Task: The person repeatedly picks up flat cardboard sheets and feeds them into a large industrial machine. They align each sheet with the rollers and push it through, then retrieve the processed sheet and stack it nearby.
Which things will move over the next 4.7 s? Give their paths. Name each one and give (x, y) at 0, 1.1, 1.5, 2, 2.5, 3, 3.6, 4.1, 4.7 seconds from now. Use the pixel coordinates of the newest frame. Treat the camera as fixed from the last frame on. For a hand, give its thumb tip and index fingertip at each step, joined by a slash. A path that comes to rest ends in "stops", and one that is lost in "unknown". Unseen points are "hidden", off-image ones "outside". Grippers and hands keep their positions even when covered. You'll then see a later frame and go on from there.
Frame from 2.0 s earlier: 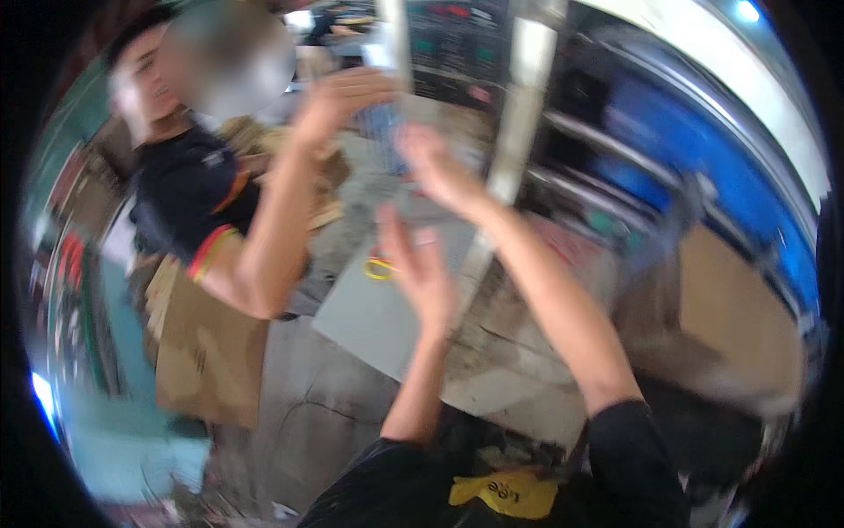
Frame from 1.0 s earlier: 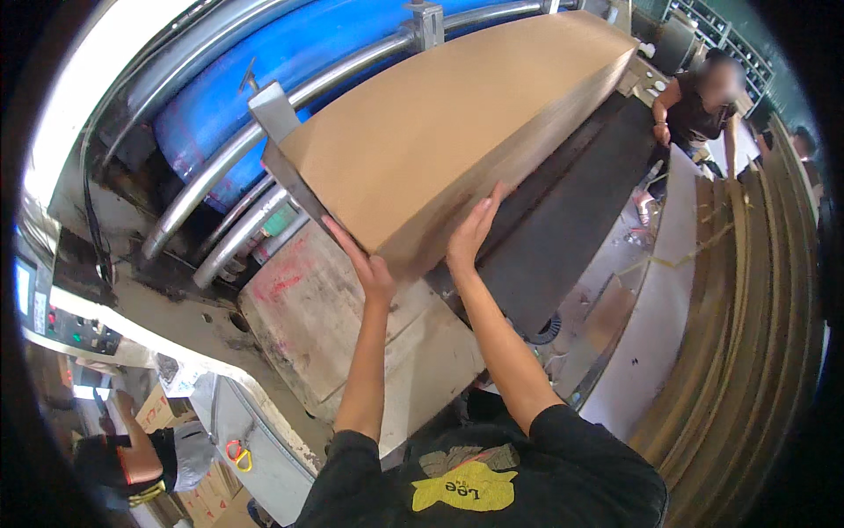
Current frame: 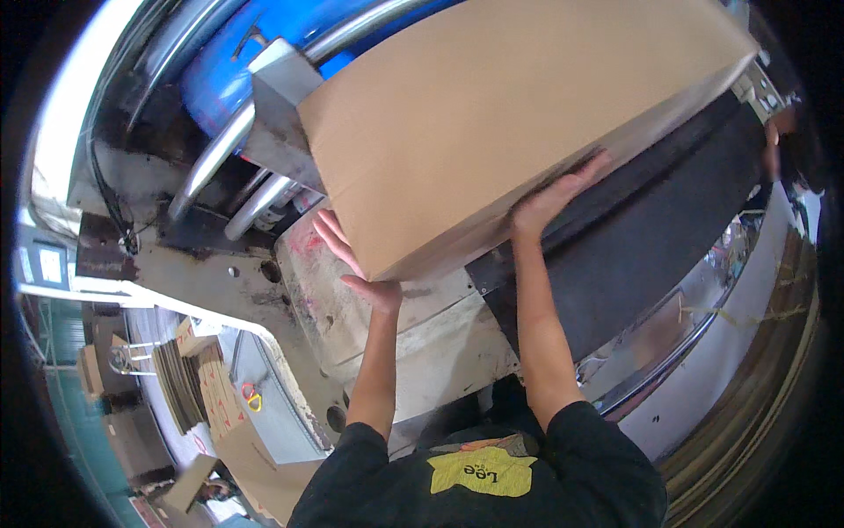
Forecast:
left hand: (334, 284)/(312, 222) (340, 209)/(306, 184) (338, 190)/(318, 165) (338, 239)/(311, 211) (569, 508)/(574, 500) outside (593, 518)/(599, 512) unknown
right hand: (576, 181)/(605, 158) (544, 170)/(584, 150) (580, 426)/(608, 415) (578, 478)/(605, 471) unknown

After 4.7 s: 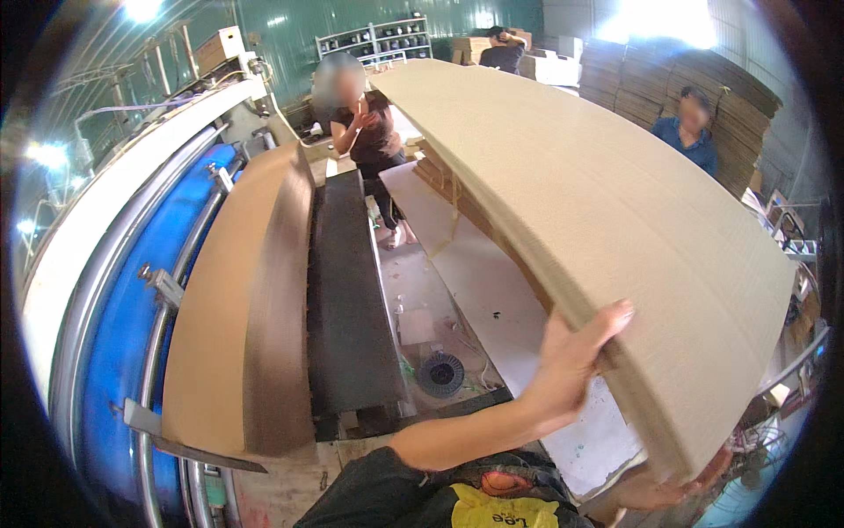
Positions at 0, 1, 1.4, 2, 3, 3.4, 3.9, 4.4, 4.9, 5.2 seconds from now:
bundle of brown cardboard sheets: (593, 211) (463, 332) (343, 350) (334, 357) (320, 434) (322, 427) (345, 373) (345, 346) (305, 347) (274, 327)
left hand: (623, 307)/(615, 296) (408, 417)/(434, 396) (375, 428)/(397, 407) (340, 520)/(334, 502) (399, 520)/outside (385, 512)/(337, 525) (390, 517)/outside outside outside (202, 474)/(214, 465)
right hand: (670, 438)/(668, 397) (606, 321)/(512, 320) (360, 438)/(337, 416) (343, 492)/(298, 457) (362, 497)/(289, 464) (368, 504)/(296, 476) (423, 450)/(412, 455) (392, 422)/(375, 439) (384, 399)/(363, 413) (341, 361)/(343, 375)

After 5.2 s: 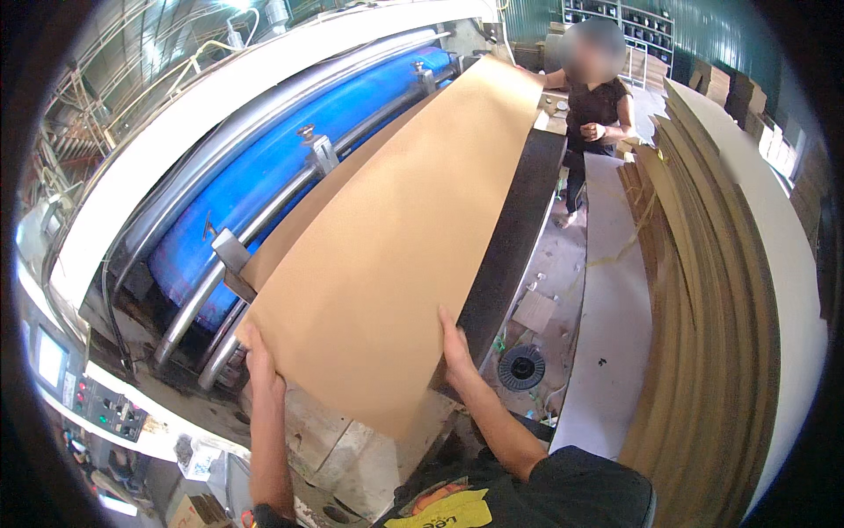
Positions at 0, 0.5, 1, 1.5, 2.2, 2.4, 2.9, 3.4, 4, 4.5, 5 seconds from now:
bundle of brown cardboard sheets: (402, 244) (398, 210) (382, 198) (374, 188) (372, 203) (369, 210) (355, 236) (355, 231) (354, 242) (359, 236) (357, 233)
left hand: (249, 323)/(267, 320) (263, 275)/(280, 273) (237, 263)/(252, 265) (214, 282)/(215, 288) (328, 436)/(312, 426) (317, 419)/(295, 407) (260, 302)/(234, 283) (250, 296)/(231, 285) (265, 318)/(247, 299) (276, 314)/(250, 307) (256, 309)/(237, 287)
right hand: (441, 311)/(436, 320) (434, 240)/(452, 242) (383, 210)/(386, 222) (355, 215)/(385, 225) (348, 255)/(370, 234) (343, 250)/(363, 230) (343, 245)/(366, 223) (345, 241)/(368, 218) (359, 256)/(381, 231) (361, 253)/(382, 230) (367, 224)/(383, 200)

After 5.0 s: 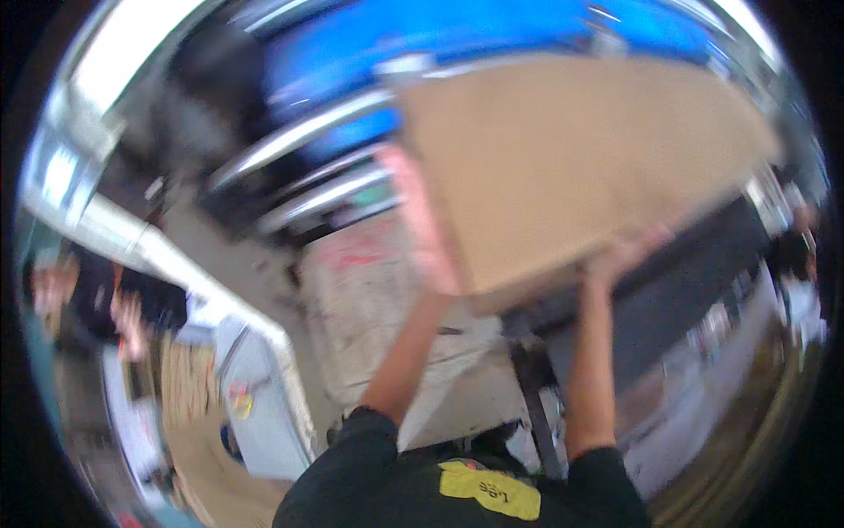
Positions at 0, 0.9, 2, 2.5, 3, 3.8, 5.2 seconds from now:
bundle of brown cardboard sheets: (567, 165) (618, 114) stops
left hand: (414, 226)/(398, 166) (577, 475)/(594, 465) unknown
right hand: (646, 225)/(672, 206) (538, 483)/(537, 476) unknown

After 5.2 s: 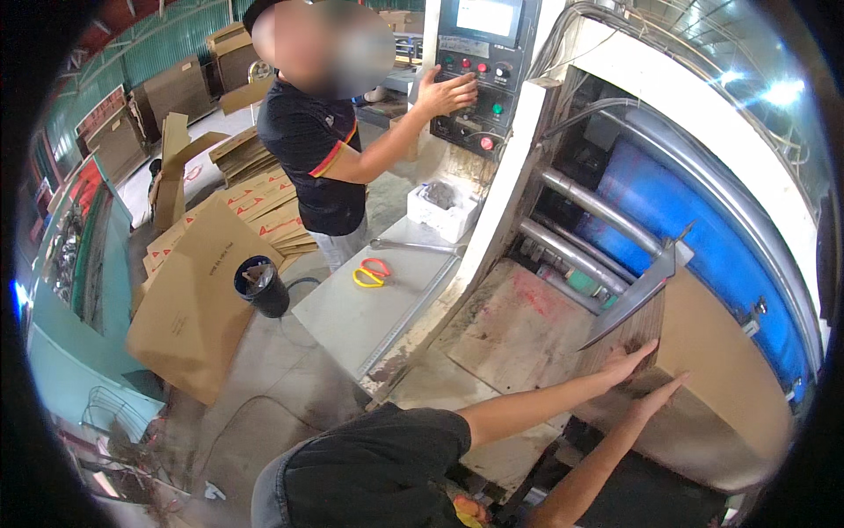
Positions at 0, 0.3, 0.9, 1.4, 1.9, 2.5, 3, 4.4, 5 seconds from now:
bundle of brown cardboard sheets: (719, 370) (713, 360) (701, 365) (684, 350) (694, 349) (696, 358) (690, 370) (697, 374) (690, 418)
left hand: (648, 344)/(619, 349) (661, 344)/(645, 357) (651, 344)/(646, 356) (646, 348)/(631, 348) (653, 342)/(630, 347) (654, 340)/(644, 345) (658, 328)/(643, 331) (676, 357)/(644, 366) (672, 435)/(626, 414)
right hand: (688, 372)/(679, 372) (676, 366)/(656, 382) (678, 376)/(660, 386) (679, 366)/(675, 398) (683, 366)/(678, 403) (681, 375)/(666, 409) (660, 404)/(646, 418) (688, 437)/(672, 426) (686, 485)/(673, 475)

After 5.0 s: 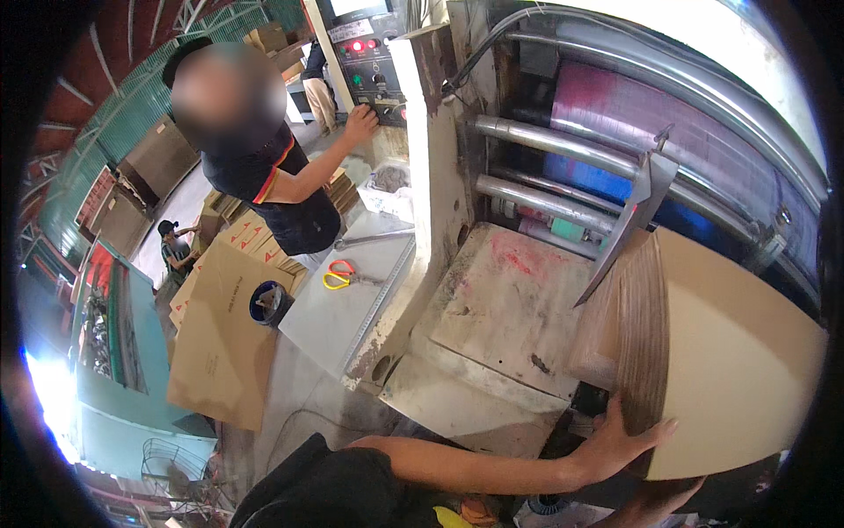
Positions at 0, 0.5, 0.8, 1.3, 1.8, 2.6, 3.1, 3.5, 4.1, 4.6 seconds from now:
bundle of brown cardboard sheets: (725, 363) (720, 385) (720, 387) (722, 394) (727, 401) (680, 482) (636, 503) (631, 504) (618, 512) (614, 510)
left hand: (670, 421)/(622, 385) (631, 455)/(598, 411) (615, 432)/(588, 409) (585, 318)/(598, 357) (607, 332)/(616, 346) (580, 402)/(591, 401) (525, 427)/(536, 426) (520, 414)/(525, 425) (525, 486)/(527, 438) (520, 478)/(529, 431)
right hand: (710, 467)/(701, 447) (688, 480)/(680, 453) (684, 489)/(678, 457) (670, 492)/(660, 458) (679, 485)/(657, 473) outside outside outside outside outside

